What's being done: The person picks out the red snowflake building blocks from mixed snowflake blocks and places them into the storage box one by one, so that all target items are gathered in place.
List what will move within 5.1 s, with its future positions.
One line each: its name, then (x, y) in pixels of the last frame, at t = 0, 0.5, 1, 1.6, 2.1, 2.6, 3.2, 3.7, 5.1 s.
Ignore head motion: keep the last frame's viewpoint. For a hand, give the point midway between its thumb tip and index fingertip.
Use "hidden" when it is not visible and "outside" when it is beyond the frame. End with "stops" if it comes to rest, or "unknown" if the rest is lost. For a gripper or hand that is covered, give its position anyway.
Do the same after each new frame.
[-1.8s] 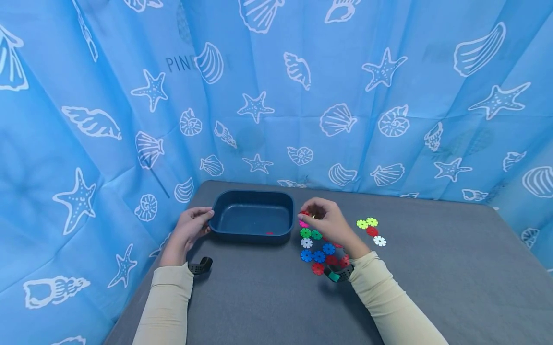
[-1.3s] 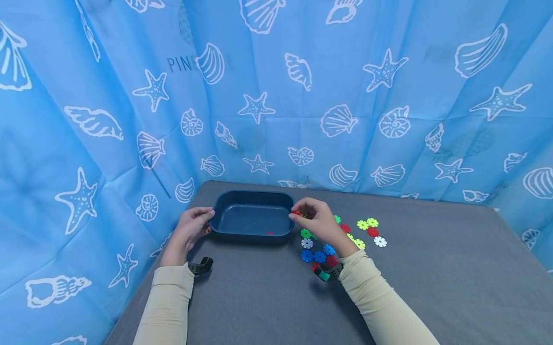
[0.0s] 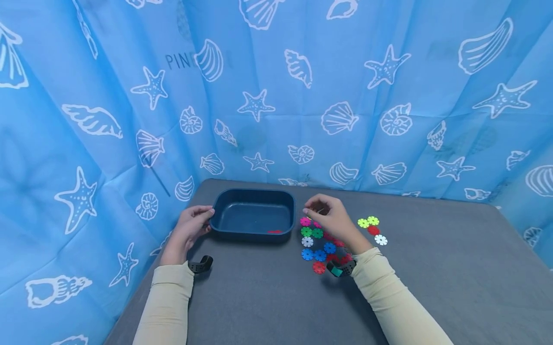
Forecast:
right hand: (310, 209) (334, 210) (349, 214) (352, 216) (352, 220) stops

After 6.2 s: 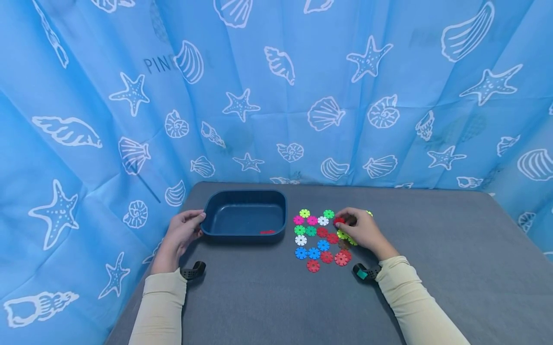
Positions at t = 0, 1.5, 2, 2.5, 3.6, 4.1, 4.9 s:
red snowflake block: (340, 221) (334, 211) (325, 208) (312, 208) (286, 212) (264, 228) (264, 228)
right hand: (342, 221) (336, 212) (327, 208) (315, 207) (289, 211) (287, 210) (309, 208)

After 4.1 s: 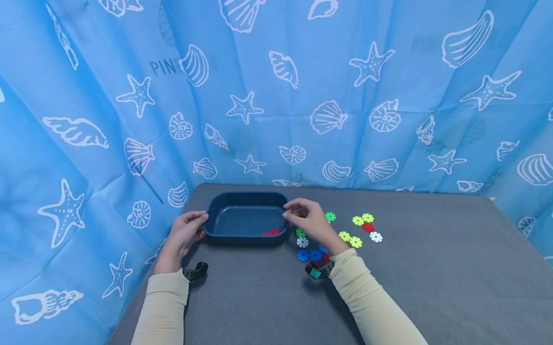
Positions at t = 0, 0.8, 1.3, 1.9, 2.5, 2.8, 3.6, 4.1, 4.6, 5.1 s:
right hand: (289, 212) (311, 210) (334, 208) (359, 213) (371, 216) (373, 219) (373, 224) stops

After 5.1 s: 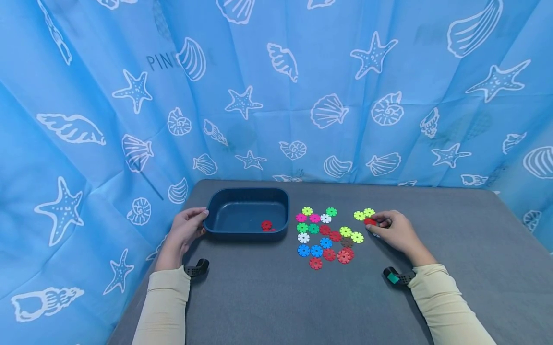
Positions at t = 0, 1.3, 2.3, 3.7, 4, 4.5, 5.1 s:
red snowflake block: (370, 222) (369, 223) (368, 223) (363, 215) (359, 212) (352, 209) (340, 204)
right hand: (375, 224) (375, 224) (376, 222) (371, 213) (366, 211) (359, 207) (346, 202)

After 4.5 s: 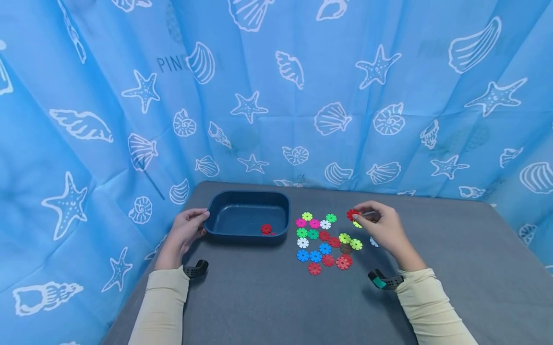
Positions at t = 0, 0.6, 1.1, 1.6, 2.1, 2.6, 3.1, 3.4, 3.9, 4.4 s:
red snowflake block: (353, 215) (341, 209) (324, 206) (311, 206) (300, 207) (289, 212) (234, 225) stops
right hand: (360, 213) (347, 208) (330, 205) (317, 204) (305, 205) (295, 209) (288, 211) (293, 211) (314, 205) (333, 215)

